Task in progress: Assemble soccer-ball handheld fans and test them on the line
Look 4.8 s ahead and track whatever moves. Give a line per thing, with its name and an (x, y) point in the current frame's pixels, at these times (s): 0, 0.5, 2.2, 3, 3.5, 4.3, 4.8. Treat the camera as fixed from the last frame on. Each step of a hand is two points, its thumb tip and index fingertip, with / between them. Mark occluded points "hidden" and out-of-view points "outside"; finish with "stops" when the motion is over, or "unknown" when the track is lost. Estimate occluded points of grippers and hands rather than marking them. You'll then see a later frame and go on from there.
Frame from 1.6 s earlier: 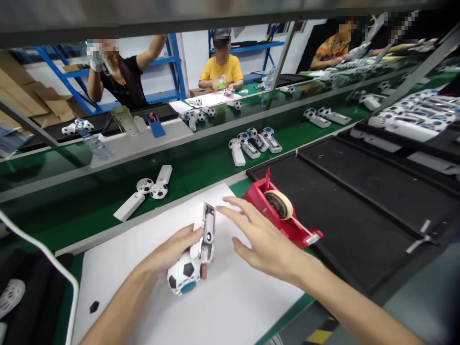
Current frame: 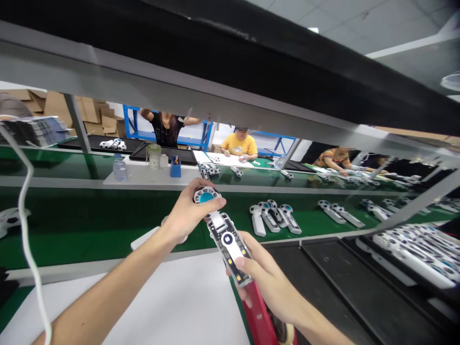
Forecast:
soccer-ball handheld fan: (221, 233) (211, 217) hidden (198, 217) stops
soccer-ball handheld fan: (257, 219) (257, 219) (257, 219) (257, 219) (327, 222) (217, 221) (238, 221)
soccer-ball handheld fan: (277, 213) (277, 213) (277, 213) (334, 219) (358, 222) (271, 212) (253, 217)
soccer-ball handheld fan: (146, 239) (146, 239) (146, 239) (146, 239) (146, 239) (146, 239) (228, 237)
soccer-ball handheld fan: (151, 222) (151, 222) (151, 222) (151, 222) (151, 222) (151, 222) (244, 228)
right hand: (232, 253)/(225, 242) (219, 237)/(214, 226) (294, 206)/(296, 204) unknown

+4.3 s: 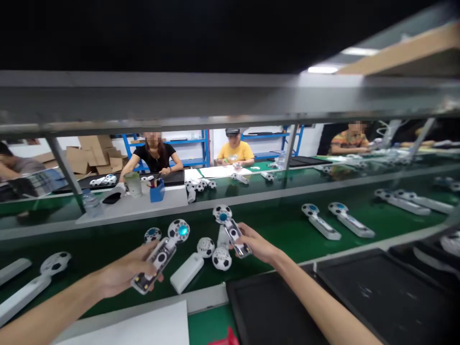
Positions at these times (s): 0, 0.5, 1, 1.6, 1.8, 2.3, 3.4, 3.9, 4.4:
soccer-ball handheld fan: (162, 255) (215, 258) (211, 264) outside outside outside hidden (56, 276) (84, 277)
soccer-ball handheld fan: (231, 230) (184, 244) (119, 264) outside outside hidden (104, 267) (69, 259) (28, 264)
soccer-ball handheld fan: (192, 265) (189, 277) (182, 286) outside stops
soccer-ball handheld fan: (223, 247) (227, 256) (211, 268) outside outside outside outside outside hidden
left hand: (158, 271)/(165, 247) (190, 269)/(201, 256) (178, 276)/(185, 275) outside outside outside unknown
right hand: (234, 243)/(233, 233) (233, 241)/(231, 244) (212, 247)/(212, 254) (150, 276)/(155, 287) (138, 304)/(145, 315) outside (176, 268)/(182, 260) (157, 259)/(168, 251) (41, 287)/(97, 238)

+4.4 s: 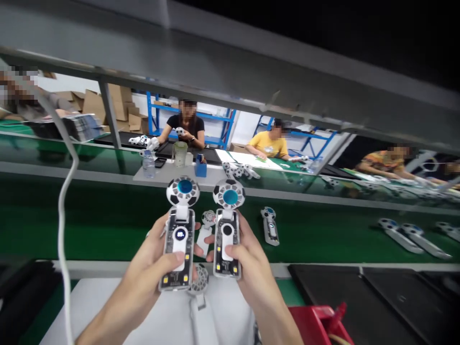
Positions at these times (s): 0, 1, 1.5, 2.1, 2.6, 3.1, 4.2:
soccer-ball handheld fan: (228, 231) (221, 235) (221, 235) (220, 238) stops
left hand: (188, 247)/(181, 215) (188, 261)/(181, 215) (192, 266)/(185, 215) (190, 255)/(185, 216) (190, 255)/(184, 215) (191, 262)/(187, 216) (191, 255)/(187, 217)
right hand: (226, 248)/(227, 212) (221, 252)/(223, 214) (219, 257)/(220, 215) (220, 248)/(223, 212) stops

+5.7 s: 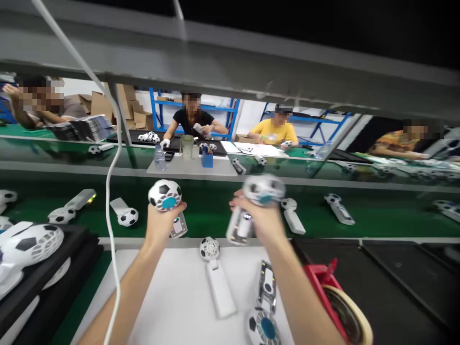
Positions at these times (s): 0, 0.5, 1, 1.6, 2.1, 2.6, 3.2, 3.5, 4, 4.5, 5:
soccer-ball handheld fan: (170, 208) (184, 208) (219, 202) stops
soccer-ball handheld fan: (252, 209) (277, 210) stops
soccer-ball handheld fan: (292, 216) (292, 216) (292, 216) (317, 213) (377, 221) (355, 278) (231, 210) (233, 210) (234, 208) stops
soccer-ball handheld fan: hidden (269, 216) (270, 203) (233, 215) (239, 232) (205, 243) (176, 195) (194, 197) (191, 196) (186, 197) (178, 195)
left hand: (185, 202)/(178, 202) (188, 205)/(181, 197) (257, 226)/(252, 203) (212, 216)/(208, 221) (221, 226)/(218, 212) (209, 243)/(224, 217) (194, 225)/(193, 195) (201, 226)/(195, 198) (204, 228)/(197, 198) (200, 221)/(197, 198) (193, 220)/(192, 195)
right hand: (227, 196)/(227, 195) (249, 205)/(252, 201) (257, 191)/(257, 193) (307, 213)/(311, 211) (383, 221)/(371, 217) (367, 296)/(318, 259) (228, 223)/(222, 206) (231, 224)/(225, 205) (230, 226)/(229, 201) (231, 219)/(226, 204) (233, 217)/(230, 200)

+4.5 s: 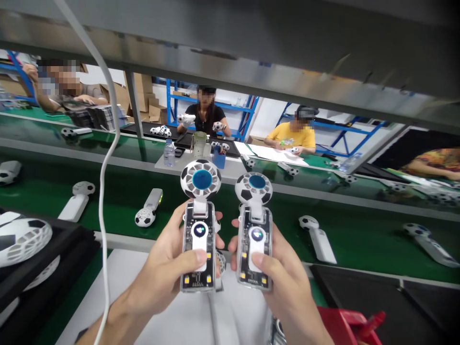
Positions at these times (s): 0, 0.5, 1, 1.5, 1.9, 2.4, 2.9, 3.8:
soccer-ball handheld fan: (254, 232) (260, 231) (257, 229) (256, 228) (208, 225) (224, 226) stops
soccer-ball handheld fan: (199, 227) (186, 226) hidden (142, 223) (196, 212) (205, 218) stops
soccer-ball fan with lit lamp: (149, 207) (149, 207) (149, 207) (149, 207) (149, 207) (180, 215) (158, 219) hidden
soccer-ball handheld fan: (168, 216) (168, 216) (168, 216) (168, 216) (168, 216) (259, 233) (312, 279) hidden
left hand: (211, 246)/(208, 209) (203, 247)/(203, 206) (150, 213)/(140, 218) (184, 208)/(176, 207) (204, 199)/(199, 195) (192, 202)/(187, 196) (169, 197)/(166, 188) (187, 220)/(202, 213)

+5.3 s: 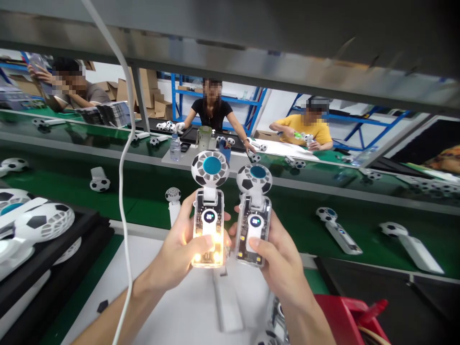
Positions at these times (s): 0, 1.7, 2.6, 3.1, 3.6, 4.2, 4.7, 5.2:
soccer-ball handheld fan: (277, 324) (277, 324) (284, 338) (300, 335) (333, 330) (267, 213) (248, 208) (243, 207)
soccer-ball fan with lit lamp: (209, 211) (168, 196) (223, 199) stops
soccer-ball handheld fan: (254, 216) (271, 216) (288, 218) stops
soccer-ball handheld fan: (174, 206) (174, 206) (213, 208) (216, 209) (237, 217) (205, 203) (205, 202) (198, 201)
left hand: (219, 234)/(208, 192) (188, 192)/(179, 189) (231, 223)/(224, 211) (223, 220)/(218, 210) (225, 216)/(235, 205) (205, 223)/(215, 197) (210, 227)/(207, 194) (212, 224)/(205, 188)
right hand: (249, 234)/(246, 206) (257, 204)/(257, 203) (272, 283)/(279, 271) unknown

